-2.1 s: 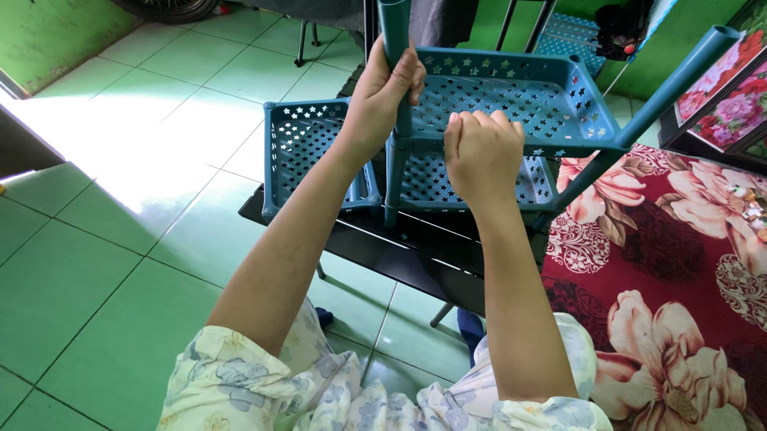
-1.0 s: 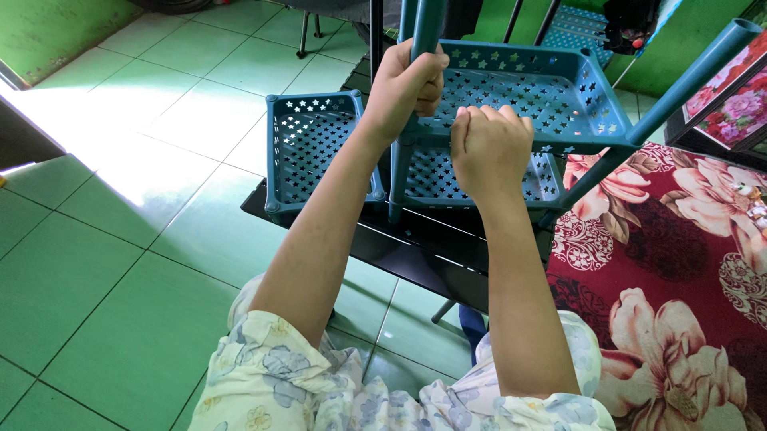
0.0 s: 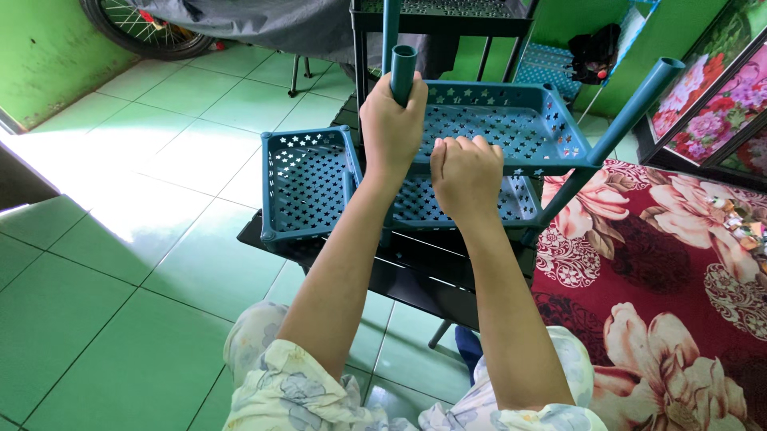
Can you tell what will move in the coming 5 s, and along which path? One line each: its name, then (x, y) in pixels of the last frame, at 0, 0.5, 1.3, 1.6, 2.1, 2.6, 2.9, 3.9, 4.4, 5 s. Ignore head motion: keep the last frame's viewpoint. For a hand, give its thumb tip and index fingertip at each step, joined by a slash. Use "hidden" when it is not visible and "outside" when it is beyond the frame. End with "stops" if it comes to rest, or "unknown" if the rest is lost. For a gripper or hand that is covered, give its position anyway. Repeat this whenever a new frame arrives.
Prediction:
blue two-tier plastic rack: (494, 158) (494, 159) (493, 157) (470, 170) (474, 163) (517, 184) (537, 192) (496, 216) (491, 204) (495, 184)
blue plastic tube post: (399, 98) (395, 95) (396, 93) (392, 111) (388, 97) (389, 89) (416, 73) (457, 64) (512, 67) (542, 73)
left hand: (419, 73)/(415, 99) (415, 76)/(409, 102) (415, 68)/(408, 97) (389, 115)/(377, 94) (413, 226)/(376, 183) (415, 224)/(398, 173) (428, 206)/(417, 154) (408, 285)/(411, 265) (393, 236)/(395, 227) (357, 237)/(345, 215)
right hand: (437, 140)/(444, 159) (437, 141)/(444, 159) (437, 137)/(444, 155) (540, 182)/(551, 173) (603, 172)/(567, 174) (652, 243)/(621, 227) (596, 273)/(591, 262) (452, 318)/(448, 308) (505, 300)/(509, 282) (450, 258)/(456, 248)

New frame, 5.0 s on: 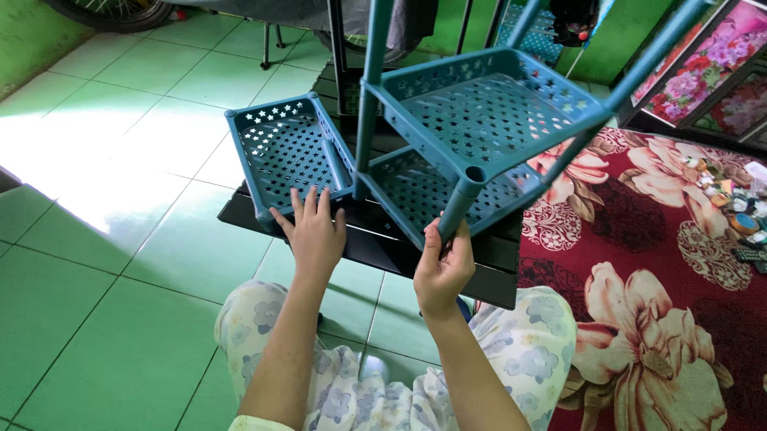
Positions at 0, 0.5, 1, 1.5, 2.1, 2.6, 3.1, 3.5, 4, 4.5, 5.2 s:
blue two-tier plastic rack: (477, 146) (464, 131) (444, 121) (444, 121) (444, 121) (451, 78) (458, 113) (438, 148) (450, 137) (455, 114) (464, 96)
blue perforated basket tray: (291, 156) (283, 162) (292, 167) (296, 169) (305, 187) stops
blue plastic tube post: (525, 23) (516, 22) (509, 16) (512, 25) (512, 25) outside (542, 12) (517, 51) (530, 41) (529, 14) outside
left hand: (338, 210)/(325, 187) (301, 220)/(305, 211) (296, 230)/(305, 220) (298, 237)/(307, 219) (333, 157)/(304, 126) (398, 48)/(393, 28) (459, 187)/(438, 164) (445, 207)/(424, 177) (451, 207)/(432, 184) (477, 190)/(442, 157) (534, 169)/(498, 133)
right hand: (433, 226)/(440, 215) (424, 205)/(434, 192) (364, 182)/(377, 178) (362, 191)/(383, 174) (547, 171)/(589, 155) (541, 123)/(575, 95) (557, 172)/(564, 152) (587, 197)/(584, 172) (567, 165)/(553, 169) (569, 139)/(546, 142) (565, 131)/(549, 120)

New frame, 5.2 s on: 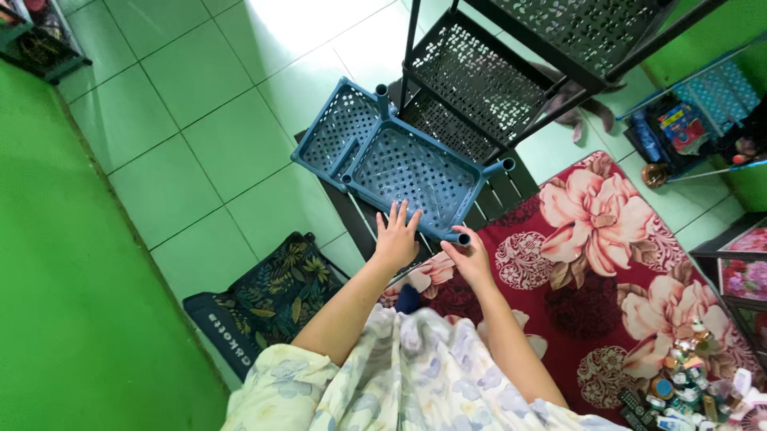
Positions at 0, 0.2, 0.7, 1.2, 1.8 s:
blue two-tier plastic rack: (413, 177) (412, 172) (437, 180) (445, 178) (446, 180)
blue plastic tube post: (496, 169) (497, 162) (527, 174) (534, 173) (539, 171)
left hand: (413, 245)/(417, 210) (411, 246)/(416, 212) (479, 264)/(455, 223) (479, 242)/(469, 233) (467, 247)/(467, 237)
right hand: (443, 244)/(451, 230) (449, 240)/(453, 232) (503, 230)/(504, 205) (515, 179)/(520, 170) (516, 161)/(520, 175)

